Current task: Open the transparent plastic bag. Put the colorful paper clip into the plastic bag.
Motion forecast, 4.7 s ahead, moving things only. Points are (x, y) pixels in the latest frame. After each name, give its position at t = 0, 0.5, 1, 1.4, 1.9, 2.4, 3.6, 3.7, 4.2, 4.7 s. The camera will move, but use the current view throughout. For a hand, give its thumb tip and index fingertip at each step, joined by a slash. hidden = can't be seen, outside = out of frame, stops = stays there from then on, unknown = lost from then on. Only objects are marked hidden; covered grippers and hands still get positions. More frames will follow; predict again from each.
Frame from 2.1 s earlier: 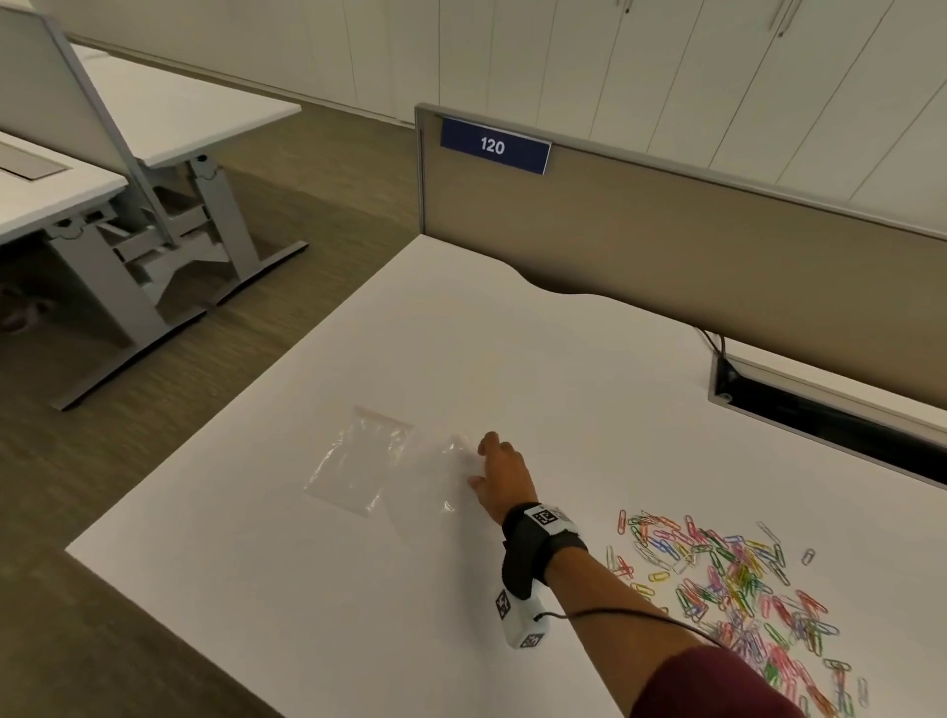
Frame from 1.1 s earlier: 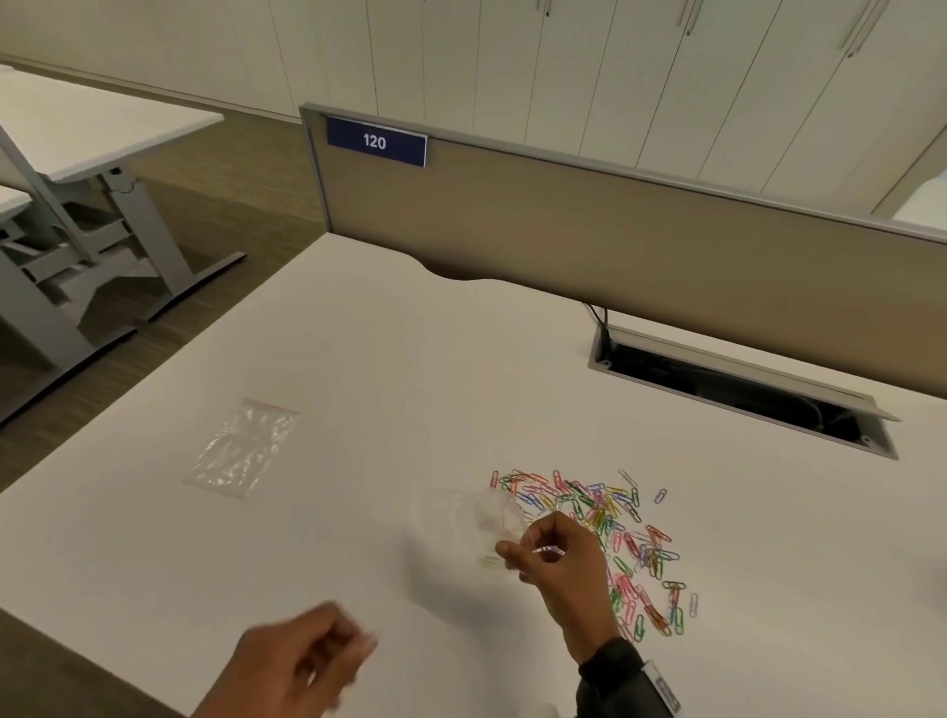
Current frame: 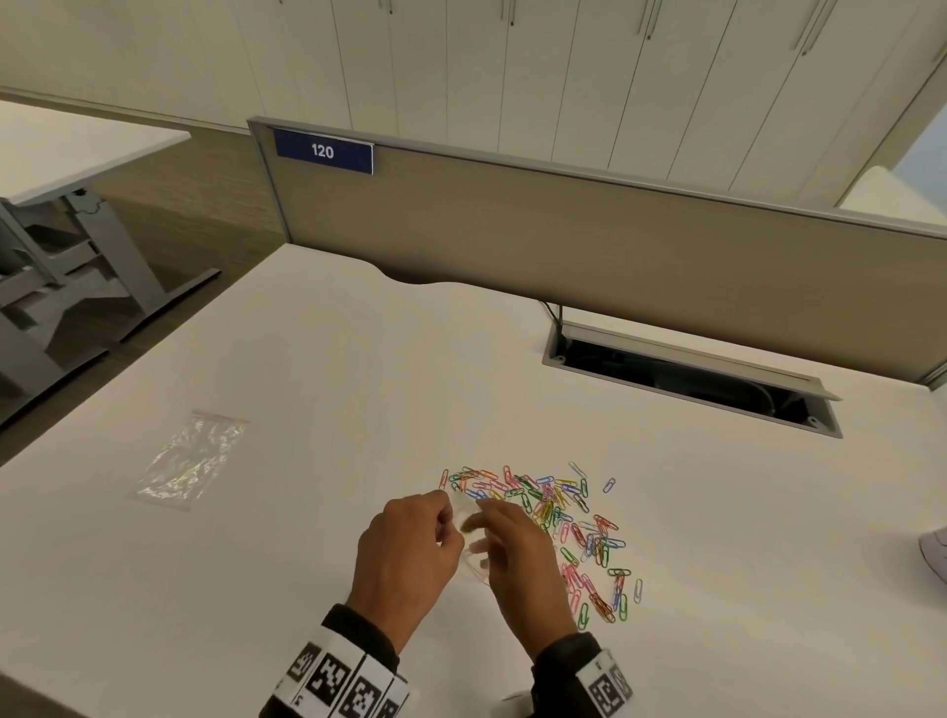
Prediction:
transparent plastic bag: (469, 533) (475, 519) (493, 538) (501, 540) (499, 538) (500, 539) (496, 546) stops
colorful paper clips: (558, 526) (558, 526) (558, 526) (529, 523) (527, 528) (533, 533) (519, 525) (527, 537) (533, 531) (524, 526)
left hand: (463, 515)/(456, 512) (477, 518)/(470, 491) (475, 522)/(473, 523) (484, 525)/(482, 522) (482, 527)/(483, 525) (482, 526)/(482, 525) (488, 519)/(484, 514) (485, 521)/(482, 519) (483, 526)/(482, 525) (482, 526)/(482, 528)
right hand: (492, 540)/(460, 531) (468, 546)/(469, 506) (533, 551)/(561, 505) (516, 590)/(532, 511) (543, 546)/(528, 530) (547, 532)/(547, 526) (518, 519)/(505, 509) (535, 527)/(539, 507) (567, 598)/(574, 562) (537, 573)/(531, 553)

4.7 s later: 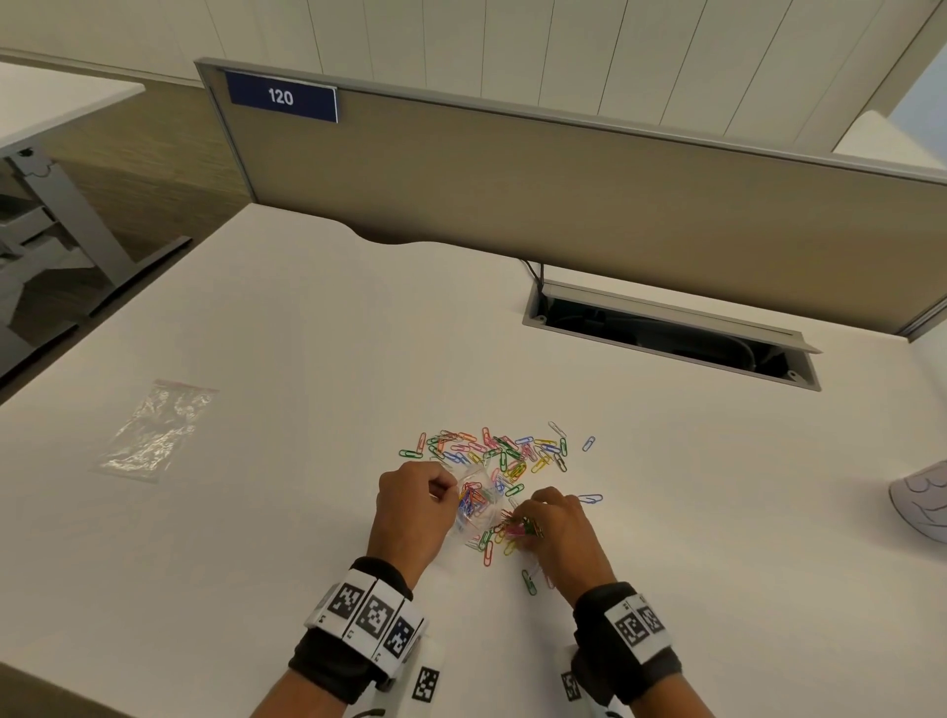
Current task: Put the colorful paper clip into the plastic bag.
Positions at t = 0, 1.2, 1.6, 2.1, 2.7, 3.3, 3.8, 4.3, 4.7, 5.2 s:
transparent plastic bag: (476, 506) (468, 507) stops
colorful paper clips: (503, 486) (490, 478) (503, 482) (493, 474) (499, 481) (486, 478) (494, 486) (492, 482) (483, 488) (494, 490)
left hand: (458, 487)/(458, 488) (458, 481)/(455, 478) (448, 482)/(448, 483) (443, 485)/(443, 486) (448, 484)/(447, 483) (451, 480)/(450, 479) (438, 482)/(438, 483) stops
right hand: (516, 530)/(510, 512) (474, 473)/(462, 472) (541, 599)/(554, 531) (487, 559)/(487, 498) (514, 519)/(501, 517) (463, 495)/(457, 486) (580, 502)/(586, 472) (520, 460)/(539, 433) (504, 484)/(496, 466) (528, 477)/(521, 467)

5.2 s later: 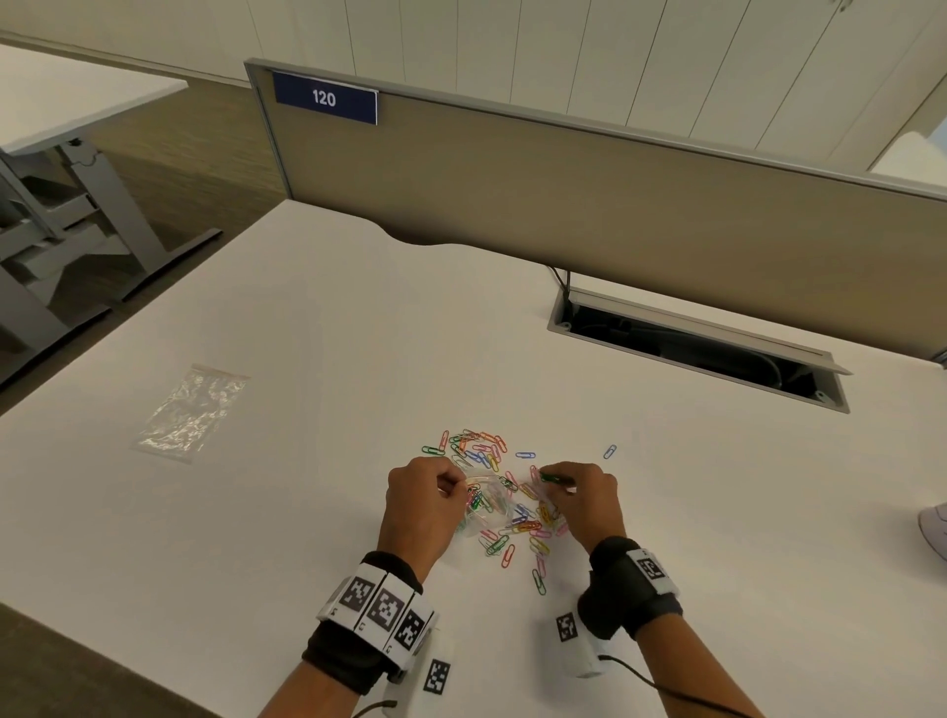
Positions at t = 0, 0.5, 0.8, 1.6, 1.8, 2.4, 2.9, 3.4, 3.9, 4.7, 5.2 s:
transparent plastic bag: (487, 502) (483, 508) (479, 494) (481, 497) (479, 497) (482, 498) (483, 497) (478, 506) (440, 476) (391, 435) (373, 428)
colorful paper clips: (516, 491) (502, 493) (497, 499) (506, 482) (502, 478) (508, 486) (510, 484) (484, 479) (487, 493) (502, 473) (505, 471)
left hand: (468, 481)/(464, 480) (470, 481)/(465, 476) (464, 477)/(459, 474) (462, 477)/(462, 478) (462, 474)/(460, 474) (462, 476)/(460, 475) (465, 478)/(460, 475) (467, 477)/(462, 471) (415, 454)/(418, 457) (363, 420)/(367, 421) (350, 405)/(356, 410)
right hand: (550, 481)/(543, 470) (496, 500)/(491, 487) (500, 467)/(488, 460) (504, 515)/(529, 465) (491, 535)/(502, 476) (536, 495)/(530, 491) (516, 491)/(513, 478) (483, 477)/(481, 482) (512, 457)/(506, 447) (417, 539)/(450, 499) (406, 488)/(434, 437)

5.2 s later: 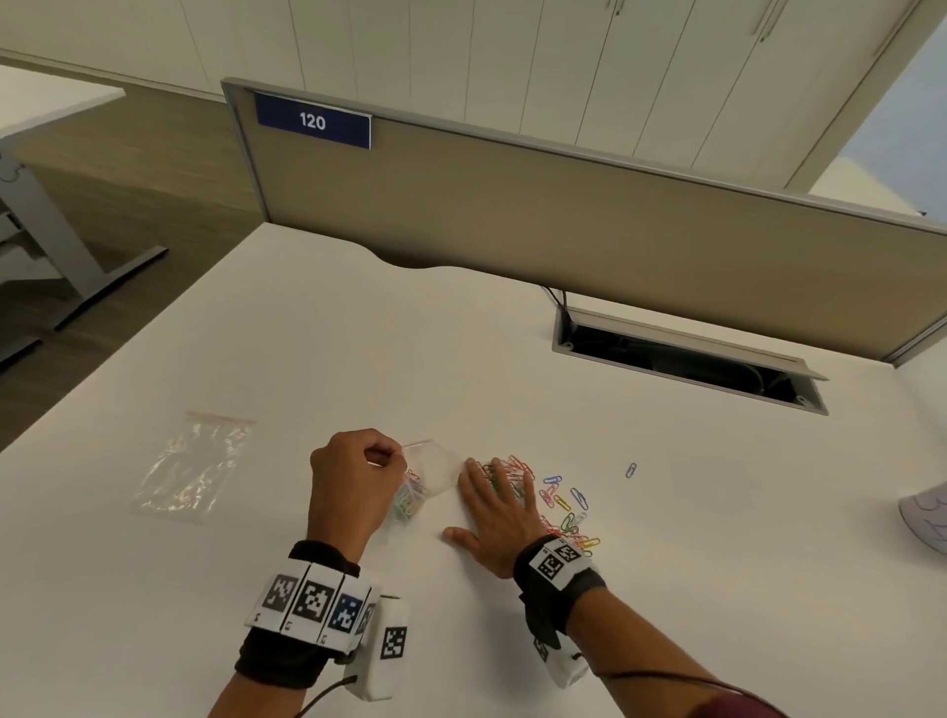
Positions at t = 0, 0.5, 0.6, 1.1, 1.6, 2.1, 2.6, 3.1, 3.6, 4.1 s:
transparent plastic bag: (423, 475) (436, 473) (440, 471) (464, 486) (499, 501) (500, 501) (492, 498) stops
colorful paper clips: (545, 502) (534, 533) (533, 534) (530, 530) (549, 532) (536, 520) (529, 540) (541, 546) (537, 542) (531, 545)
left hand: (397, 453)/(403, 457) (411, 451)/(416, 453) (415, 449)/(420, 452) (440, 466)/(445, 470) (483, 480)/(486, 486) (489, 476)/(488, 479) (482, 476)/(485, 479) (480, 471)/(481, 476) stops
right hand: (445, 529)/(463, 471) (486, 515)/(497, 459) (499, 527)/(505, 470) (531, 524)/(514, 508) (548, 509)/(544, 493) (522, 481)/(517, 462) (501, 503)/(499, 492) (533, 476)/(532, 467) (546, 561)/(551, 517) (533, 562)/(503, 522)

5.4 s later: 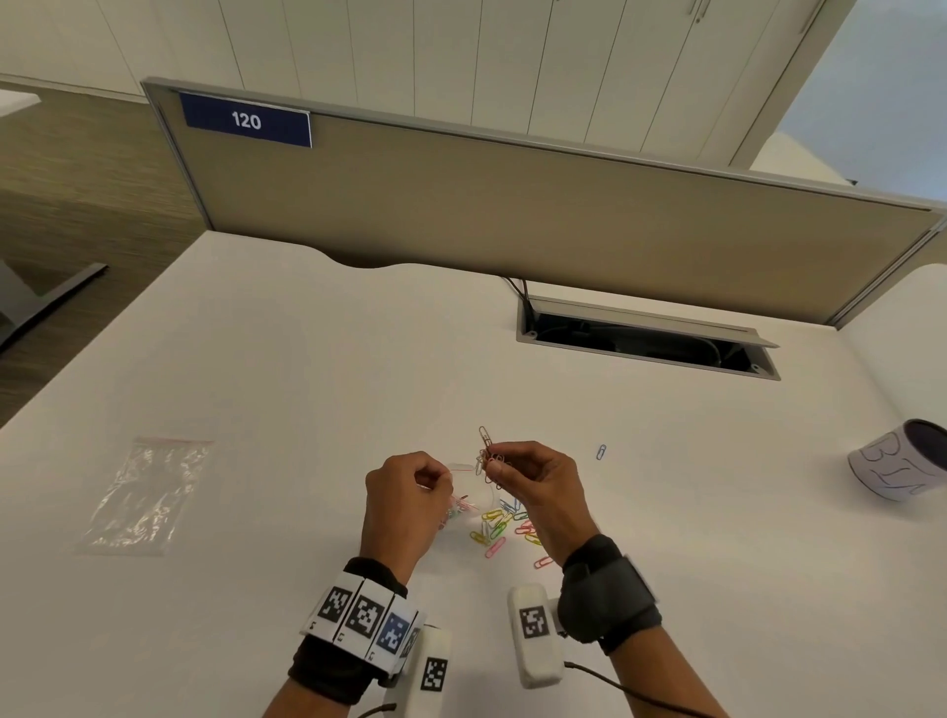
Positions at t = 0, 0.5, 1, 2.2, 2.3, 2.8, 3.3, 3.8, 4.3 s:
transparent plastic bag: (466, 494) (461, 497) (461, 496) (449, 495) (449, 495) (460, 498) (448, 504) (388, 493) (338, 490)
colorful paper clips: (500, 506) (483, 520) (511, 531) (495, 530) (497, 530) (505, 522) (492, 533) (497, 532) (515, 529)
left hand: (448, 472)/(451, 476) (449, 473)/(451, 476) (441, 473)/(445, 478) (426, 470)/(431, 475) (426, 470)/(431, 476) (438, 474)/(444, 479) (436, 472)/(438, 477) (357, 465)/(361, 468) (310, 465)/(313, 465)
right hand: (491, 469)/(489, 454) (468, 496)/(473, 482) (507, 502)/(518, 470) (511, 519)/(499, 516) (511, 516)/(502, 516) (499, 488)/(498, 485) (471, 485)/(444, 482) (488, 490)/(479, 490) (432, 563)/(432, 508)

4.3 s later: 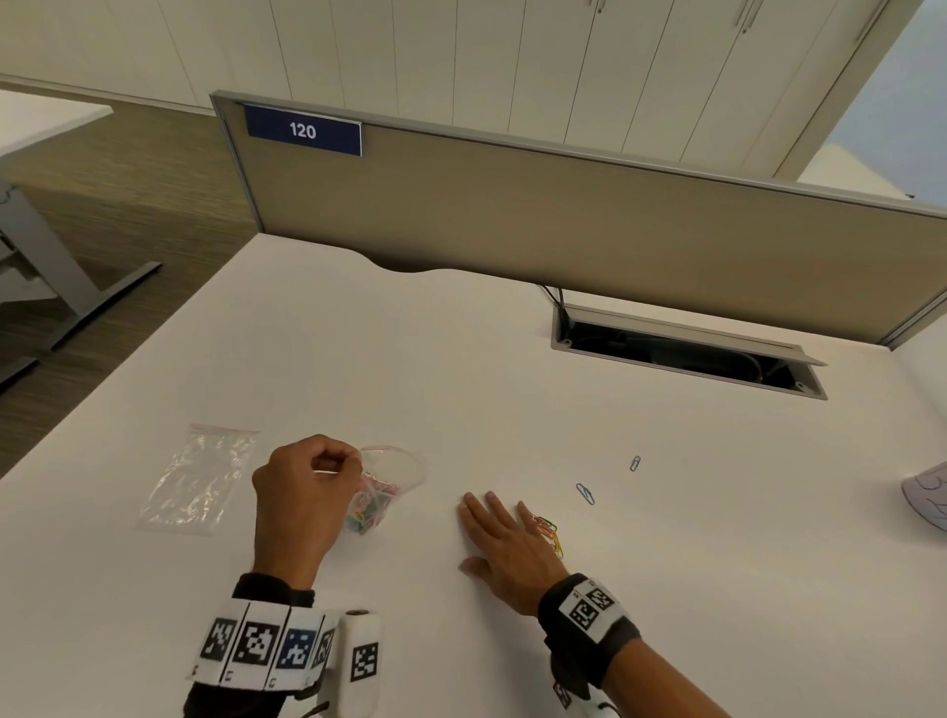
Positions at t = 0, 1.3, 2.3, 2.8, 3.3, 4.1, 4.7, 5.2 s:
transparent plastic bag: (380, 483) (501, 511) (512, 515) (501, 517) (504, 509) stops
colorful paper clips: (546, 534) (559, 516) (567, 522) (519, 516) (559, 522) (553, 523) (554, 519) (563, 524)
left hand: (355, 457)/(358, 457) (477, 482)/(483, 490) (495, 491)/(503, 486) (488, 488)/(492, 472) (478, 485)/(484, 477) (474, 484)/(478, 481) (476, 486)/(480, 483) (479, 486)/(485, 483)
right hand: (464, 562)/(464, 508) (548, 536)/(556, 486) (573, 506)/(567, 498) (507, 503)/(511, 488) (588, 547)/(598, 507) (561, 527)/(547, 520) (561, 519)/(557, 511) (569, 516)/(568, 504)

